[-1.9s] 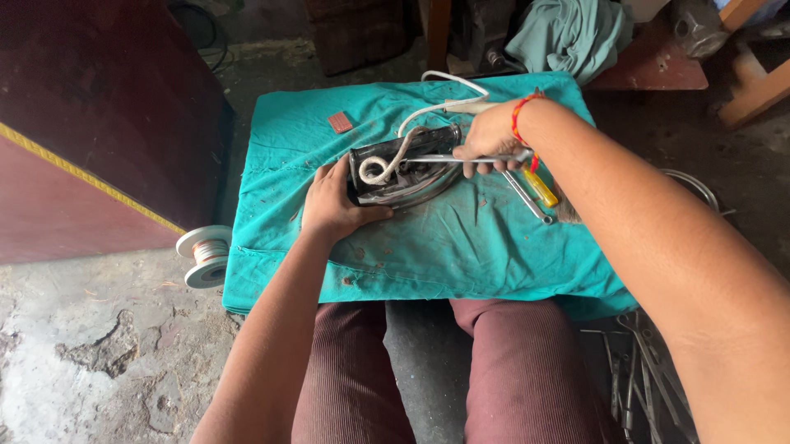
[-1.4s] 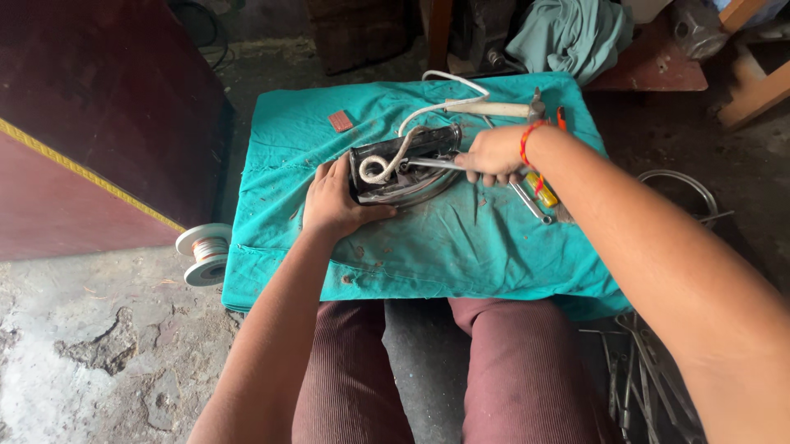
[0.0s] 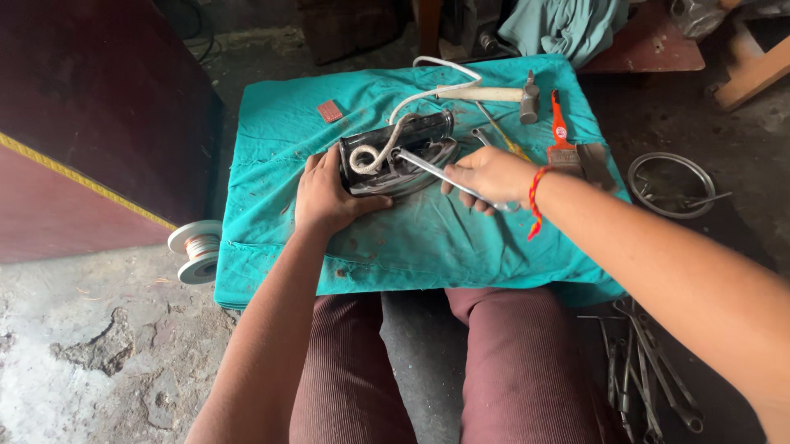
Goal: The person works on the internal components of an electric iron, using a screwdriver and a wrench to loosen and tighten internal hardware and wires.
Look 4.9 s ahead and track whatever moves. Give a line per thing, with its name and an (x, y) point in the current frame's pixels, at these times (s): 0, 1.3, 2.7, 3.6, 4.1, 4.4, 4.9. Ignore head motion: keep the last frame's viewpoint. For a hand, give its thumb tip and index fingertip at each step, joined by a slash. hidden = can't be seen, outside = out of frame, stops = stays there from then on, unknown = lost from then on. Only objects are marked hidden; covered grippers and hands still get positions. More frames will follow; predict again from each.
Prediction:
large steel ring wrench: (452, 180) (363, 204) (459, 140) (453, 167) (453, 157) (445, 180) (355, 204)
left hand: (388, 206)/(348, 151) (357, 181)/(339, 150) (394, 207)/(341, 152) (392, 206)/(338, 150) (392, 204)/(343, 159) (392, 206)/(341, 156) (358, 176)/(340, 142)
right hand: (447, 172)/(448, 195) (362, 189)/(352, 206) (443, 137)/(462, 155) (440, 161)/(459, 180) (441, 154)/(460, 172) (434, 171)/(449, 195) (361, 184)/(350, 207)

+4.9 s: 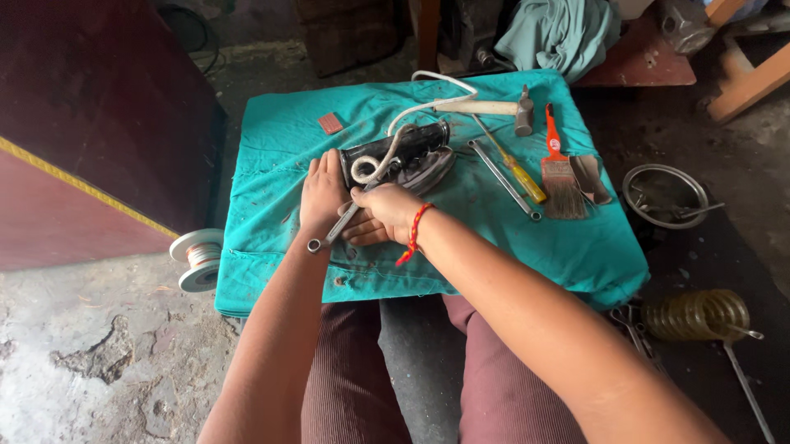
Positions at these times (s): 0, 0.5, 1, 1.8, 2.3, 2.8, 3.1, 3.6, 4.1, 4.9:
large steel ring wrench: (349, 210) (427, 195) (448, 154) (447, 162) (416, 210) (360, 217) (476, 175) (468, 144) (484, 189) (451, 159)
left hand: (352, 183)/(335, 149) (385, 210)/(334, 161) (387, 211)/(335, 160) (389, 213)/(335, 157) (386, 213)/(333, 158) (362, 194)/(337, 163) (390, 212)/(336, 165) stops
right hand: (355, 190)/(345, 213) (420, 182)/(416, 204) (437, 149)/(454, 168) (434, 158)/(458, 179) (404, 193)/(414, 223) (363, 203)/(354, 223) (462, 171)/(469, 183) (474, 176)/(469, 156) (490, 186)/(509, 213) (443, 152)/(467, 174)

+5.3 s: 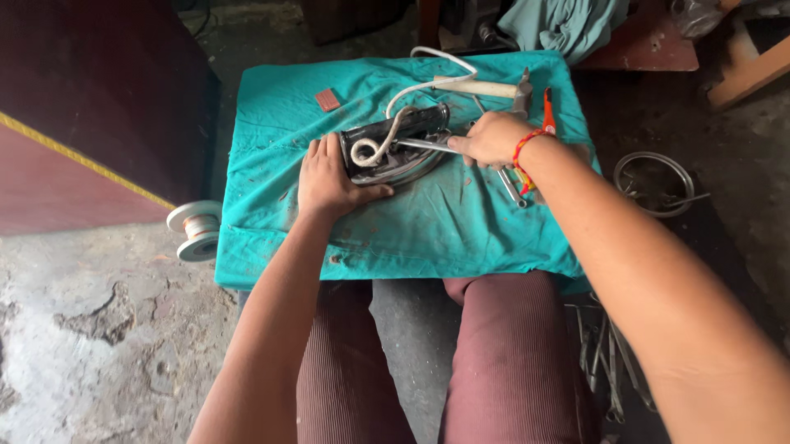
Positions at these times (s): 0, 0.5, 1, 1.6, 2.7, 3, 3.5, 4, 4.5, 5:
large steel ring wrench: (452, 149) (445, 168) (356, 186) (422, 187) (505, 138) stops
black and chrome electric iron: (395, 147) (399, 147) (408, 148) (403, 147) (407, 146) (409, 149) (407, 152) (410, 150) (415, 145) (415, 145)
small red rectangular piece: (327, 100) (327, 100) (327, 100) (327, 100) (327, 100) (327, 100) (327, 100) (327, 100) (327, 100) (312, 113)
left hand: (389, 195)/(339, 146) (391, 194)/(341, 143) (356, 163)/(348, 138) (392, 193)/(347, 147) (393, 189)/(361, 148) (391, 188)/(361, 150) (378, 177)/(360, 144) (349, 172)/(354, 138) (331, 114)/(347, 68) (333, 115)/(312, 114)
right hand: (450, 143)/(473, 165) (443, 160)/(463, 188) (356, 176)/(340, 197) (421, 188)/(408, 195) (431, 183)/(419, 164) (422, 182)/(412, 160) (421, 183)/(413, 165) (437, 171)/(432, 153) (433, 183)/(424, 159) (434, 180)/(424, 158)

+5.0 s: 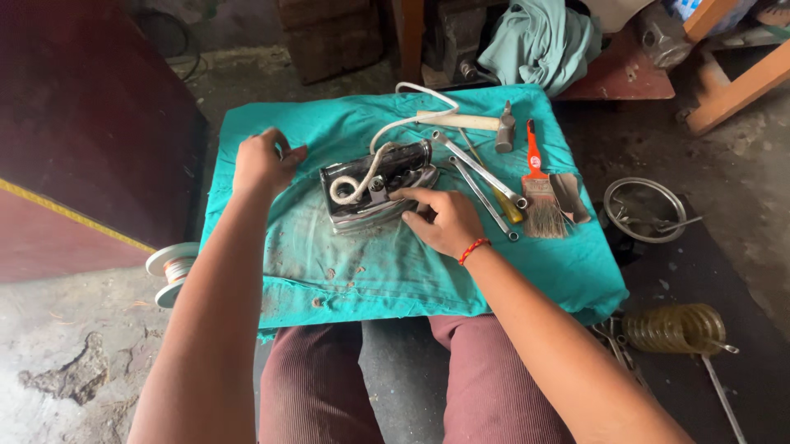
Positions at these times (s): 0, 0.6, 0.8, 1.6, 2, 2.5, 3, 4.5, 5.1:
small red rectangular piece: (283, 152) hidden hidden hidden hidden (392, 179) (390, 195) (380, 187) (392, 188)
left hand: (304, 153)/(283, 153) (373, 245)/(394, 218) (387, 223)/(399, 209) (395, 197)/(389, 186) (387, 197)/(388, 180) (391, 192)/(383, 173) (375, 220)/(323, 167) (359, 204)/(326, 171) (357, 204)/(325, 171)
right hand: (405, 217)/(394, 194) (407, 216)/(397, 196) (410, 215)/(401, 198) (408, 215)/(402, 197) (399, 215)/(398, 196) (400, 194)/(400, 188) (397, 192)/(402, 196) (381, 194)/(391, 192) (393, 185)/(393, 179)

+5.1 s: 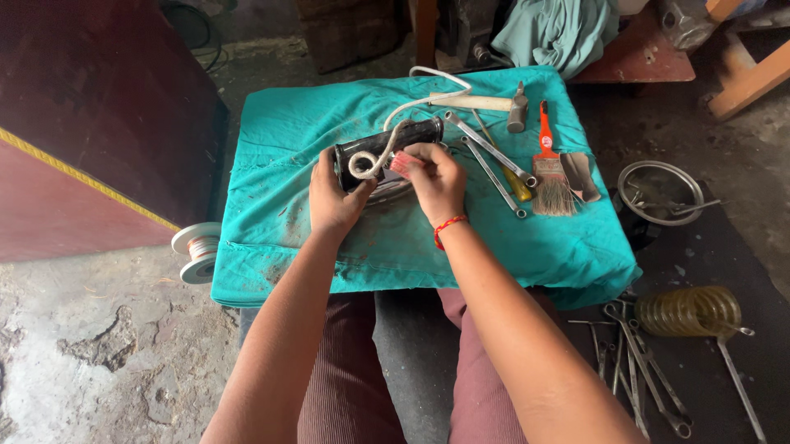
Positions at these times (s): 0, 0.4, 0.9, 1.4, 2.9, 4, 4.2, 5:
left hand: (371, 180)/(340, 147) (371, 180)/(341, 146) (371, 180)/(340, 146) (389, 193)/(336, 147) (387, 189)/(337, 147) (359, 138)/(373, 137) (358, 147)/(370, 146) (377, 143)/(381, 141)
right hand: (406, 160)/(406, 155) (412, 168)/(418, 145) (395, 175)/(423, 148) (390, 176)/(392, 171) (399, 165)/(393, 164) (395, 168)/(389, 161) (399, 163)/(394, 155) (389, 164)/(390, 155)

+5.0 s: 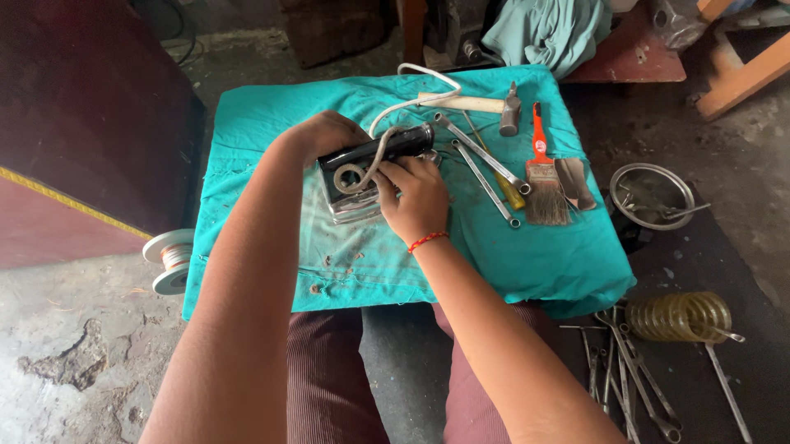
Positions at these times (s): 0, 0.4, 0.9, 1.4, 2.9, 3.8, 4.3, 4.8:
left hand: (364, 148)/(368, 146) (362, 151)/(371, 144) (364, 157)/(377, 154) (370, 152)/(371, 156) (396, 113)/(380, 142) (391, 121)/(373, 148) stops
right hand: (375, 173)/(377, 163) (376, 172)/(377, 161) (367, 179)/(396, 163) (378, 173)/(400, 162) (373, 179)/(378, 161) (378, 183)/(380, 167) (370, 189)/(375, 174) (371, 184)/(377, 173)

